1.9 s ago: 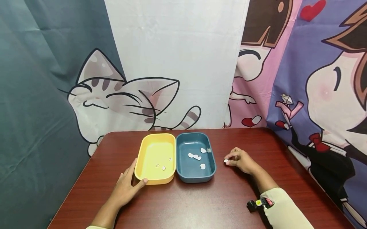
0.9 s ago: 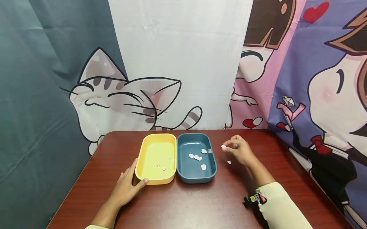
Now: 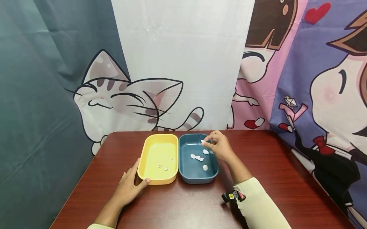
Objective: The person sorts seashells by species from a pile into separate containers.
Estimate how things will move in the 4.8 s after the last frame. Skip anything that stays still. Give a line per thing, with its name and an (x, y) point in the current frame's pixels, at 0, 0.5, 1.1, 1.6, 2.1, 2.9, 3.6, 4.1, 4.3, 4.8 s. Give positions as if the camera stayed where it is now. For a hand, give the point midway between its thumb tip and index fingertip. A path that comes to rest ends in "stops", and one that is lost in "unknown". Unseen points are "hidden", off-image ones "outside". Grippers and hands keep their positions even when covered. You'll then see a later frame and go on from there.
small white seashell: (203, 142) (186, 145) (172, 147) (166, 150) (160, 154) (150, 162) stops
right hand: (202, 144) (185, 146) (171, 149) (164, 151) (162, 152) (170, 151) (192, 145) (205, 147) (210, 149) (221, 151)

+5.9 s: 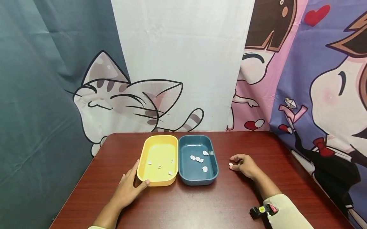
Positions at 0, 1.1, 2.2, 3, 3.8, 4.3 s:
small white seashell: (231, 164) (230, 164) (229, 152) (216, 139) (192, 137) (178, 137)
right hand: (230, 165) (230, 165) (229, 154) (216, 140) (191, 137) (178, 138)

